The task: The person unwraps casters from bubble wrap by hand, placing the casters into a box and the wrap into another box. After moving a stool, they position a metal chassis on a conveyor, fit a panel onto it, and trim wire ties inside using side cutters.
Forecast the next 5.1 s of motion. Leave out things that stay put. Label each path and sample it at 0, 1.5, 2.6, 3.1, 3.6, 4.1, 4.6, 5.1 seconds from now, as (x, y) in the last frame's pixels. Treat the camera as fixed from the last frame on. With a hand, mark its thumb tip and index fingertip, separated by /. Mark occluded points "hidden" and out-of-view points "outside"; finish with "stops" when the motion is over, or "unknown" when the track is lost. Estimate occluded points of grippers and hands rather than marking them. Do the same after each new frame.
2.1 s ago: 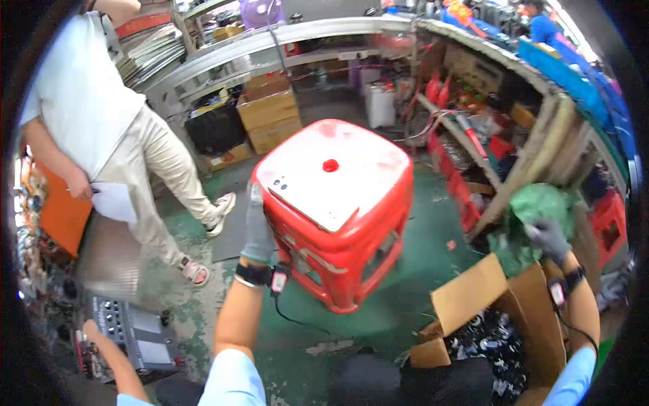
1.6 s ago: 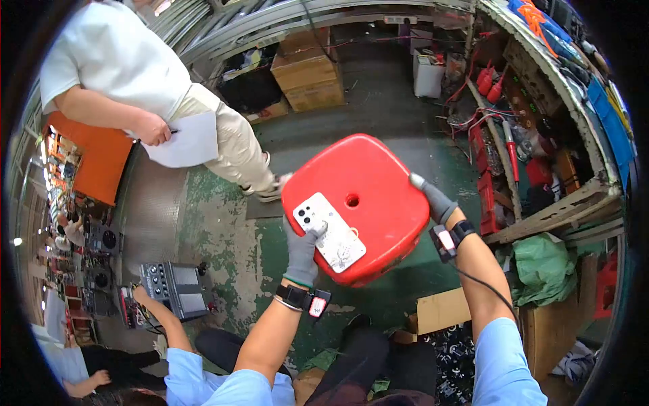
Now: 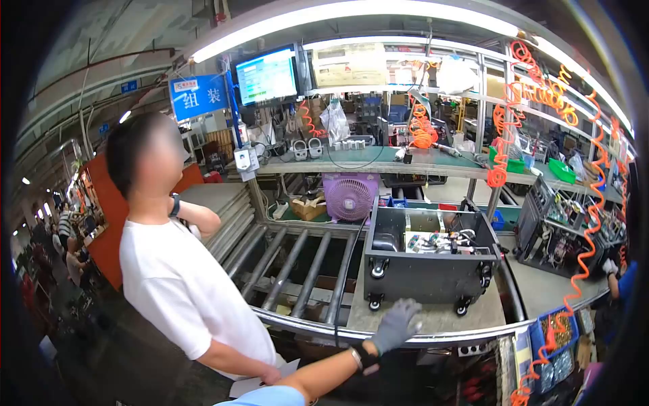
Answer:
wheeled metal welder chassis: (428, 256) (428, 222) (416, 229) (402, 237) (422, 218) (427, 221) (424, 217) (404, 228)
left hand: (420, 324)/(418, 306) (482, 254)/(467, 261) (473, 265)/(468, 269) (476, 266)/(470, 272) (470, 272)/(456, 278) (467, 230)/(458, 238) (461, 229)/(458, 237) (451, 231)/(446, 237)
right hand: outside/(467, 405) (456, 200)/(447, 207) (455, 203)/(449, 215) (457, 206)/(452, 215) (464, 219)/(459, 223) (469, 232)/(463, 230) (468, 233)/(461, 231) (454, 242)/(443, 238)

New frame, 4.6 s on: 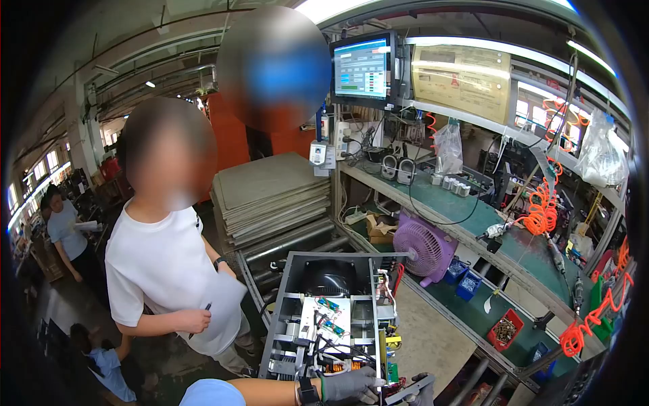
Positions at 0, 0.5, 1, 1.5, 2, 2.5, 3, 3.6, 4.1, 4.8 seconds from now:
wheeled metal welder chassis: (333, 325) (309, 314) (309, 306) (315, 312) (311, 312) (313, 310) stops
left hand: (384, 381)/(383, 383) (361, 370)/(364, 368) (354, 366)/(359, 371) (364, 356)/(364, 366) (364, 356)/(365, 363) (364, 356)/(364, 363) (364, 356)/(361, 361) (363, 357)/(359, 363) (362, 354)/(358, 359) (361, 346)/(357, 351)
right hand: (406, 392)/(417, 379) (384, 381)/(403, 363) (386, 376)/(402, 357) (379, 386)/(394, 366) (380, 384)/(391, 367) (379, 385)/(394, 367) (382, 391)/(388, 367) (388, 379)/(391, 374) (384, 375)/(390, 371) (390, 363)/(394, 360)

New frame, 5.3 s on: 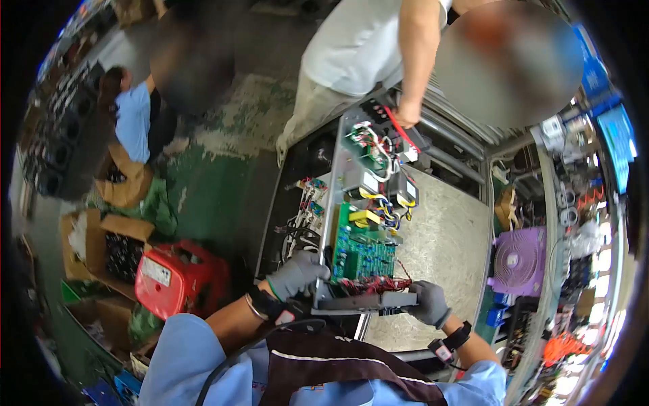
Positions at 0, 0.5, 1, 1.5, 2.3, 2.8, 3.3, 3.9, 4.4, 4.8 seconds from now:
wheeled metal welder chassis: (345, 208) (331, 210) (330, 196) (335, 173) (292, 151) (289, 168) (257, 179) (257, 179) (257, 179) hidden
black power cable: hidden hidden hidden (383, 170) (383, 170) (371, 153) (433, 128) hidden hidden hidden
gray pallet board: (441, 249) (441, 249) (441, 249) (441, 249) (441, 249) (441, 249) (441, 249) (441, 249) (531, 260) (543, 251)
left hand: (325, 276)/(326, 279) (309, 261)/(311, 261) (279, 236)/(281, 234) (293, 226)/(297, 219) (237, 187)/(230, 187) (227, 208)/(215, 200) (360, 179)/(350, 172) (321, 194)/(321, 181) (513, 223)/(513, 220) (529, 195)/(523, 187)
right hand: (405, 307)/(410, 296) (385, 270)/(383, 266) (349, 249)/(347, 246) (305, 226)/(305, 220) (397, 207)/(396, 197) (381, 167)/(381, 165) (455, 159)/(451, 169) (478, 233)/(476, 227) (505, 321)/(502, 326) (515, 315)/(508, 315)

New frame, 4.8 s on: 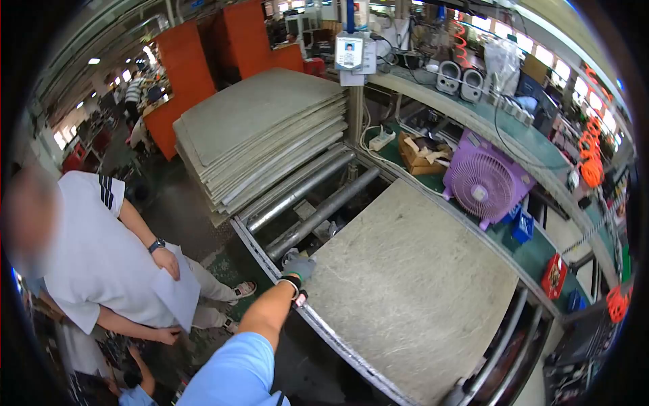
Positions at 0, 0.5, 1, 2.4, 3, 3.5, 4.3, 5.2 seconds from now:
gray pallet board: (411, 289) (304, 210) (237, 123) hidden hidden hidden (319, 198) (319, 198)
wheeled metal welder chassis: (578, 360) (578, 360) (578, 360) hidden hidden (584, 366) (561, 362) (554, 350)
gray pallet board: outside outside outside outside outside (530, 401) (491, 403) (484, 390)
left hand: (313, 257)/(302, 255) (180, 232)/(182, 250) (141, 210)/(147, 210) (465, 295)/(460, 283) (441, 364)/(442, 359) (483, 379)/(483, 371) (547, 380)/(570, 342) (556, 326)/(561, 306)
right hand: (469, 376)/(466, 375) (444, 329)/(434, 330) (339, 156)/(350, 160) (578, 363)/(578, 370) (573, 375)/(573, 379) (561, 383)/(561, 385) (506, 400)/(510, 394) unknown

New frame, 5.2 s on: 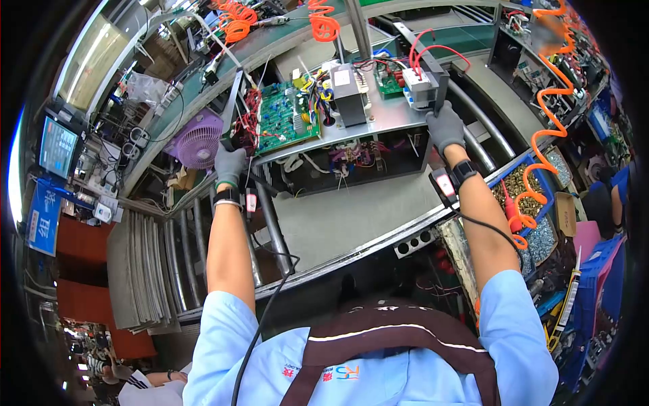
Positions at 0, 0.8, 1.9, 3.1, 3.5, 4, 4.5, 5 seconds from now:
wheeled metal welder chassis: (340, 122) (297, 134) (327, 145) (325, 138) stops
gray pallet board: (355, 203) (344, 227) stops
black-handled side cutters: hidden (521, 325) (498, 333) (407, 174) (400, 191) (349, 209) (340, 211) (343, 224)
left hand: (241, 150)/(233, 140) (226, 187)/(219, 179) (227, 194)/(224, 187) (398, 164)/(407, 161) (382, 197)/(387, 193) (327, 205)/(333, 208) (332, 207)/(332, 211) (318, 225)/(322, 225)
right hand: (429, 110)/(439, 106) (435, 242)/(439, 231) (504, 337)/(515, 312) (408, 185)/(416, 163) (400, 205)/(406, 188) (362, 223)/(360, 198) (351, 222)/(351, 199) (353, 236)/(351, 229)

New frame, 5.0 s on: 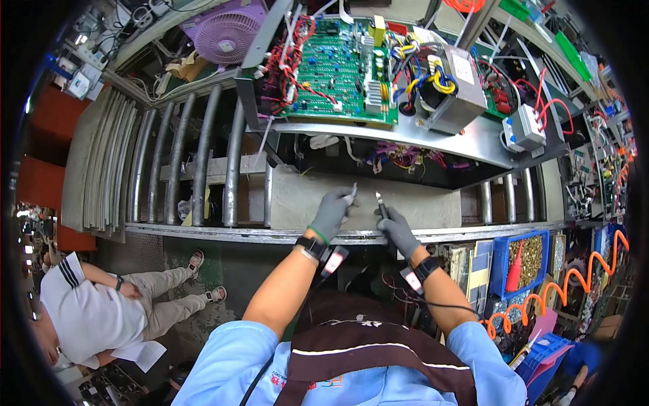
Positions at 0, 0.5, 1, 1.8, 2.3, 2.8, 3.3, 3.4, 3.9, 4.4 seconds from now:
black-handled side cutters: (382, 208) (305, 154) (294, 143) (345, 109) (323, 78) (331, 82) (324, 48) (324, 45) (340, 27) (330, 20)
left hand: (349, 193)/(353, 195) (270, 141)/(279, 146) (274, 137)/(281, 144) (215, 95)/(228, 84) (318, 39)/(306, 35) (322, 15)/(306, 16) (293, 27)/(298, 29) (294, 26)/(298, 28) outside outside
right hand: (381, 224)/(378, 213) (317, 185)/(331, 137) (308, 164)/(313, 124) (356, 135)/(357, 87) (339, 103)/(345, 52) (349, 111)/(350, 67) (342, 70)/(351, 39) (338, 66)/(349, 40) (348, 50)/(361, 37) (340, 35)/(352, 24)

